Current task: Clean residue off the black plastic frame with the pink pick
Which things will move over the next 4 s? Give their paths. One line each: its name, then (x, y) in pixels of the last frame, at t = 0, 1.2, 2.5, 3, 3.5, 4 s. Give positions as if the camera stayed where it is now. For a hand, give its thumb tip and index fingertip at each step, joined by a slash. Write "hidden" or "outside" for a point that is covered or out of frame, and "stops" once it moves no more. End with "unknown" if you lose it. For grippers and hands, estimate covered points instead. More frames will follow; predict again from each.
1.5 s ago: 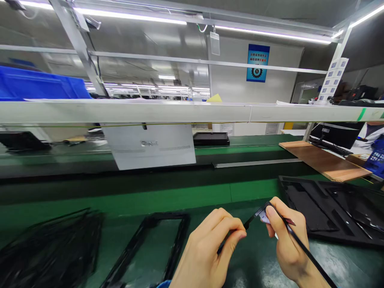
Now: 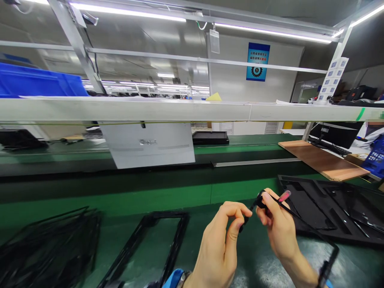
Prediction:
thin black plastic frame: (276, 252) (287, 261) (292, 259) (314, 273) outside outside
pink metal pick: (278, 202) (291, 209) (297, 199) (288, 198) (268, 229) (279, 223)
left hand: (237, 217)/(245, 225) (239, 221)/(246, 225) (240, 214)/(240, 230) (219, 251)/(209, 268) (218, 273)/(217, 265) (220, 258)/(223, 239)
right hand: (264, 193)/(261, 209) (270, 192)/(263, 197) (275, 187)/(269, 197) (263, 196)/(261, 207) (252, 231)/(256, 246) (264, 223)/(266, 236)

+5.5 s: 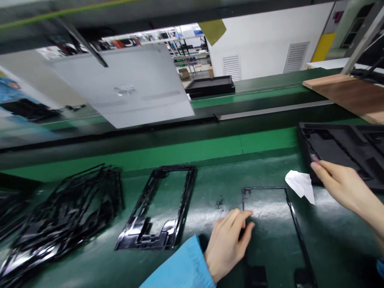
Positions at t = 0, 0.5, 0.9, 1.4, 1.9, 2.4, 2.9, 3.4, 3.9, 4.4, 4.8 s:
thin black plastic frame: (275, 238) (274, 233) (272, 226) stops
pink metal pick: (317, 162) (263, 193) (261, 192) (261, 200) stops
left hand: (245, 222)/(249, 211) (246, 227)/(249, 190) (248, 229)/(248, 191) stops
right hand: (308, 167)/(318, 183) (253, 194)/(252, 201) (250, 197)/(249, 201) (248, 202)/(247, 206) (250, 202)/(248, 208) stops

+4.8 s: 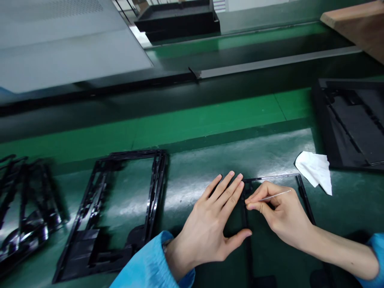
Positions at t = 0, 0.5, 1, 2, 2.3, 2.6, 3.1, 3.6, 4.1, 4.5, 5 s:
thin black plastic frame: (286, 234) (285, 235) (286, 246) (266, 264) stops
pink metal pick: (269, 197) (268, 198) (269, 204) (270, 216) (271, 218) stops
right hand: (251, 201)/(251, 209) (250, 202)/(252, 211) (269, 183)/(256, 184) (264, 208)/(264, 214) (266, 207)/(265, 216) (269, 204)/(268, 217) stops

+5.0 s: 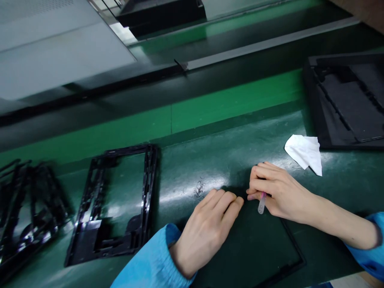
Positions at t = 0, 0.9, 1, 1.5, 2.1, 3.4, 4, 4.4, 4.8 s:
left hand: (238, 206)/(244, 204) (240, 202)/(242, 205) (239, 199)/(242, 206) (232, 200)/(236, 207) (237, 199)/(240, 208) (231, 200)/(236, 206) (226, 198)/(231, 206) (237, 207)/(241, 205) (236, 202)/(238, 206)

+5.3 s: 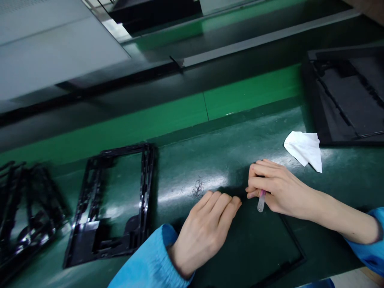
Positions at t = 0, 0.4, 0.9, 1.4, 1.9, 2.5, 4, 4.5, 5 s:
left hand: (234, 209)/(240, 204) (233, 209)/(239, 204) (228, 213)/(239, 202) (233, 205)/(238, 204) (230, 200)/(233, 208) (229, 200)/(233, 204) (225, 210)/(230, 220) (227, 212)/(232, 213) (226, 207)/(229, 212)

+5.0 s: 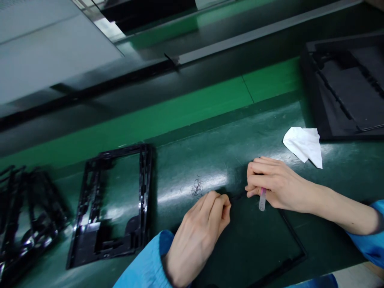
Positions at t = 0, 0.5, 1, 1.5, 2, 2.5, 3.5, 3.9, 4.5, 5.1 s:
thin black plastic frame: (253, 241) (253, 241) (253, 240) (254, 240) (254, 242) (255, 241) (255, 241) (256, 241) (253, 228) (253, 233)
left hand: (225, 206)/(228, 210) (226, 213)/(233, 209) (219, 207)/(223, 214) (228, 208)/(230, 213) (218, 211)/(223, 218) (217, 216)/(222, 222) (214, 210)/(222, 221) (224, 211)/(231, 219) (73, 221)/(84, 227) (228, 202)/(233, 206)
right hand: (254, 182)/(258, 195) (255, 181)/(258, 195) (254, 182)/(259, 196) (252, 183)/(257, 195) (254, 182)/(259, 196) (253, 182)/(258, 195) (255, 183)/(255, 196) (256, 182)/(254, 197) (253, 189)/(251, 197) (255, 187)/(251, 199)

